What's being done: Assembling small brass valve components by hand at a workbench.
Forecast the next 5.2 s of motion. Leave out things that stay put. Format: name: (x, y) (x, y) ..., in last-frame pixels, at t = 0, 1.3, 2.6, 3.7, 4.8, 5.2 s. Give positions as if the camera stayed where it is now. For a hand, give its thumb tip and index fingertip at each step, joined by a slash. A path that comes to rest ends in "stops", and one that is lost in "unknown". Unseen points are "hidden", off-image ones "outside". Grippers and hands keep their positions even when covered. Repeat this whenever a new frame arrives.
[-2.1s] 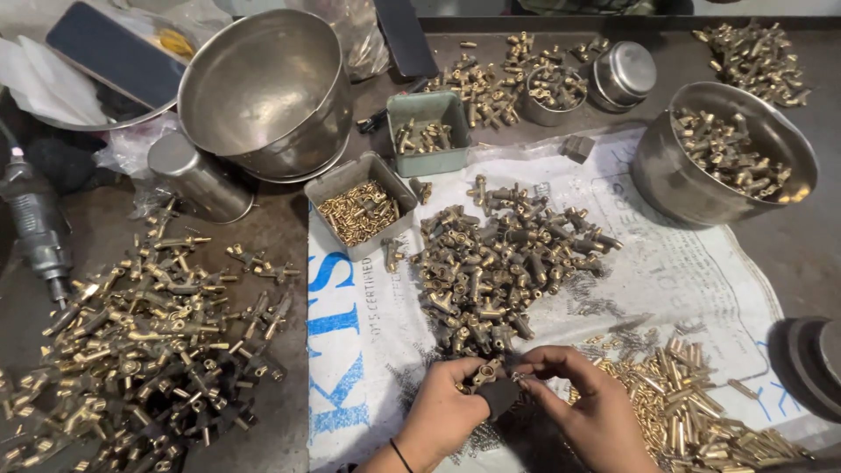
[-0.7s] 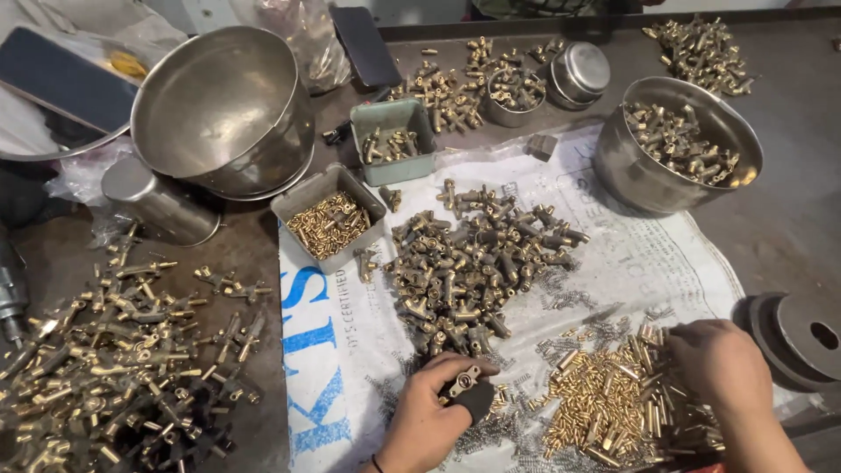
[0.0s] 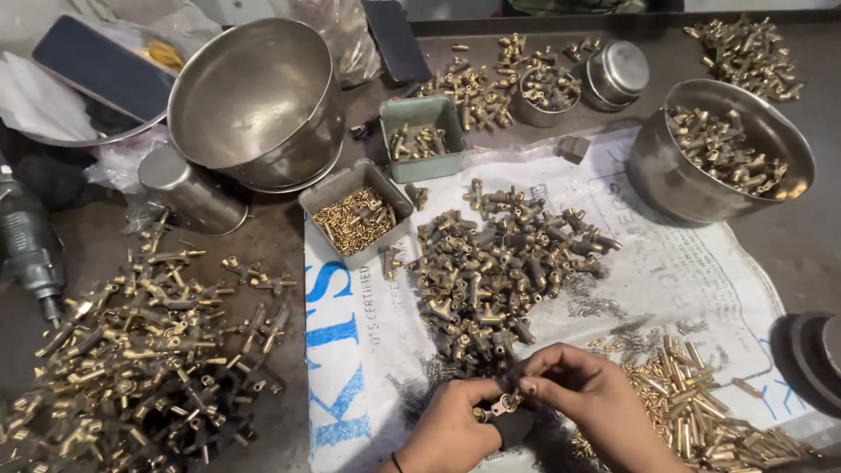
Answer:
small bunch of brass valve bodies: (497, 406) (470, 397) (493, 371) (480, 385) hidden hidden
left hand: (521, 421)/(521, 396) (466, 351)/(493, 367) (513, 390)/(514, 371) (492, 401)/(497, 379) (490, 408)/(498, 398) (310, 367)/(314, 330)
right hand: (531, 384)/(530, 377) (534, 391)/(533, 371) (544, 365)/(545, 338) (569, 367)/(564, 343) (533, 420)/(525, 409) (693, 338)/(693, 326)

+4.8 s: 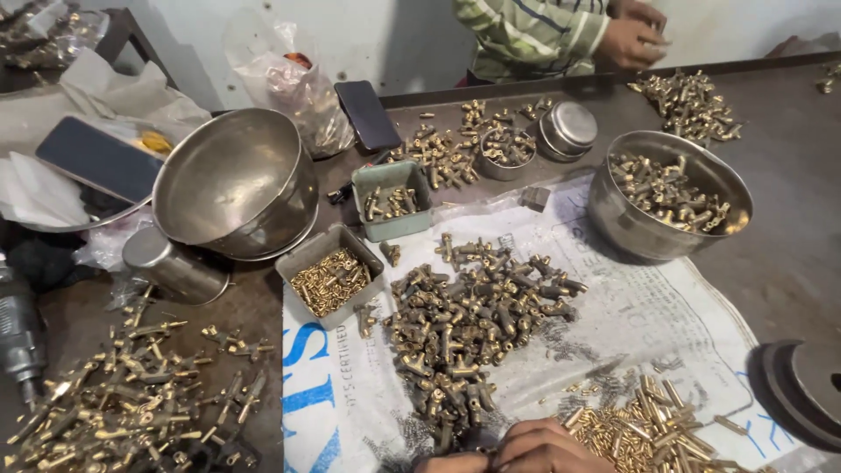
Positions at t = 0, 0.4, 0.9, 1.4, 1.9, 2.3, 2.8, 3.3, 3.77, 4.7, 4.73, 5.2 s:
left hand: (483, 470)/(491, 457) (295, 441)/(298, 401) outside/(430, 427) outside outside (483, 439)/outside (468, 421)/(499, 459) (491, 448)/outside (466, 440)/(491, 444) outside/(515, 456) outside/(516, 460) outside/(529, 467)
right hand: outside/(510, 469) (672, 378)/(672, 365) (563, 441)/(558, 423) (544, 462)/(535, 449) outside (564, 416)/(558, 392) outside/(513, 459) outside (498, 410)/(501, 377) (535, 459)/(531, 440) (533, 465)/(530, 447) (652, 396)/(658, 382)

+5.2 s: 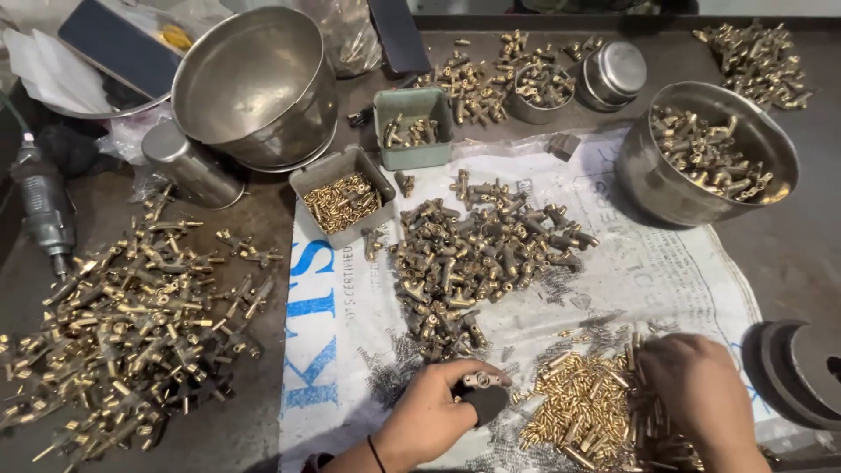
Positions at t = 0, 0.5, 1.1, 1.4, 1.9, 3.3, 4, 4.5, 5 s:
small bunch of brass valve bodies: (478, 381) (486, 388) (490, 414) (483, 432) (466, 398) (472, 417) hidden hidden hidden
small bunch of brass valve bodies: hidden hidden hidden hidden hidden hidden (465, 344) (463, 375) (478, 383)
left hand: (494, 402)/(509, 386) (492, 413)/(502, 395) (508, 439)/(509, 428) (507, 406)/(506, 427) (476, 353)/(489, 394) (488, 364)/(507, 385) (479, 360)/(487, 348) (477, 395)/(495, 378) (496, 403)/(500, 394)
right hand: (645, 348)/(654, 337) (524, 402)/(521, 389) (516, 406)/(510, 392) (517, 420)/(509, 402) (541, 300)/(540, 287) (514, 378)/(514, 365) (538, 353)/(530, 329) (520, 370)/(515, 354) (521, 385)/(520, 372)

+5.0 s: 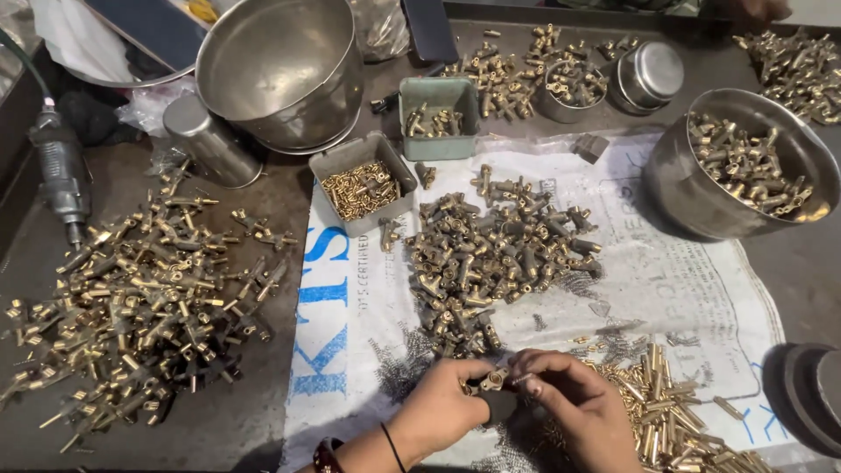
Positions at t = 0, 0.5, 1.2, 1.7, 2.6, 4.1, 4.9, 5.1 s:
small bunch of brass valve bodies: (488, 382) (499, 398) (492, 388) (495, 390) (476, 427) (467, 424) hidden hidden
left hand: (505, 404)/(509, 395) (518, 420)/(518, 402) (518, 402)/(510, 396) (499, 414)/(509, 396) (508, 388)/(518, 408) (491, 372)/(501, 399) (476, 363)/(485, 338) (483, 395)/(498, 367)
right hand: (531, 387)/(530, 374) (545, 391)/(542, 375) (647, 348)/(657, 336) (528, 388)/(514, 383) (564, 349)/(557, 339) (506, 412)/(512, 397) (503, 349)/(503, 317) (557, 334)/(552, 318)

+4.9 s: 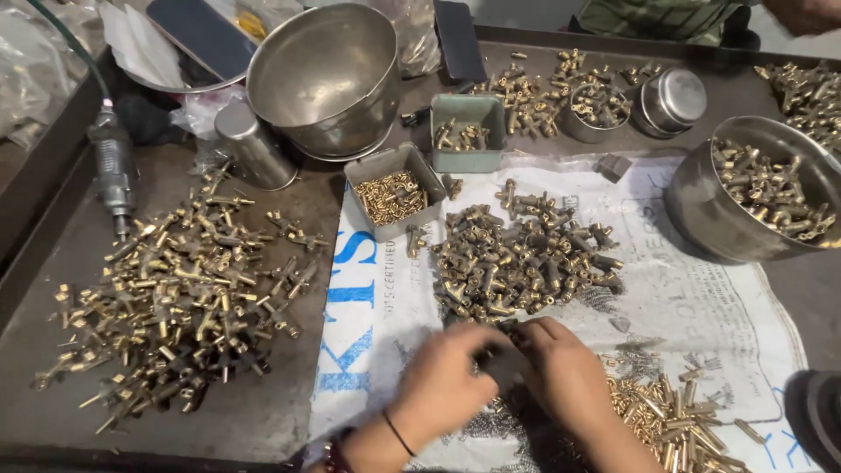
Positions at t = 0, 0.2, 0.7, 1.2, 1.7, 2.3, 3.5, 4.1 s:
small bunch of brass valve bodies: hidden (505, 371) (482, 342) (492, 375) (509, 404) (516, 402) (523, 413) (505, 429)
left hand: (495, 371)/(505, 346) (500, 403)/(516, 377) (485, 371)/(496, 343) (487, 398)/(507, 376) (512, 433)/(525, 423) (542, 427)/(547, 413) (539, 441)/(531, 423) (523, 397)/(529, 427)
right hand: (520, 361)/(520, 330) (573, 350)/(568, 334) (521, 350)/(521, 337) (534, 355)/(532, 346) (525, 410)/(532, 394) (686, 388)/(694, 361) (551, 409)/(537, 399) (613, 369)/(612, 347)

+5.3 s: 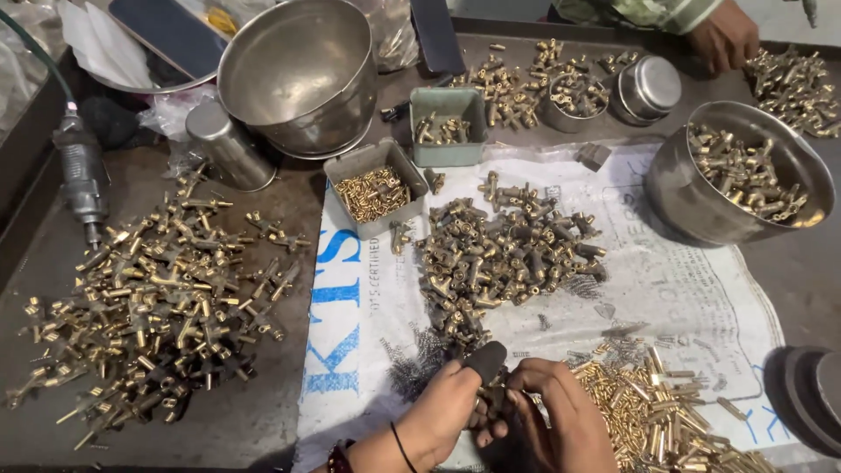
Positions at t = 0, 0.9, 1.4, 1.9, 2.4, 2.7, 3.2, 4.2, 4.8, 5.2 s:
heap of brass valve bodies: (503, 256) (503, 256) (503, 256) (503, 256) (502, 255) (495, 257) (487, 262) stops
small bunch of brass valve bodies: (489, 401) (489, 406) (486, 412) (474, 388) hidden hidden hidden hidden hidden hidden
small bunch of brass valve bodies: hidden hidden hidden hidden hidden hidden hidden (519, 354) (493, 361) (504, 378)
left hand: (485, 373)/(508, 387) (491, 362)/(504, 401) (497, 371)/(505, 404) (482, 352)/(491, 370) (428, 339)/(447, 317) (420, 320)/(403, 281) (482, 367)/(466, 285) (508, 382)/(528, 350) (497, 390)/(515, 361) (503, 394)/(509, 374)
right hand: (514, 395)/(520, 381) (509, 398)/(511, 387) (509, 404)/(513, 393) (545, 364)/(545, 353) (583, 220)/(583, 210) (569, 240)/(565, 225) (556, 271)/(538, 240) (556, 355)/(556, 334) (570, 332)/(570, 307) (524, 388)/(525, 369)

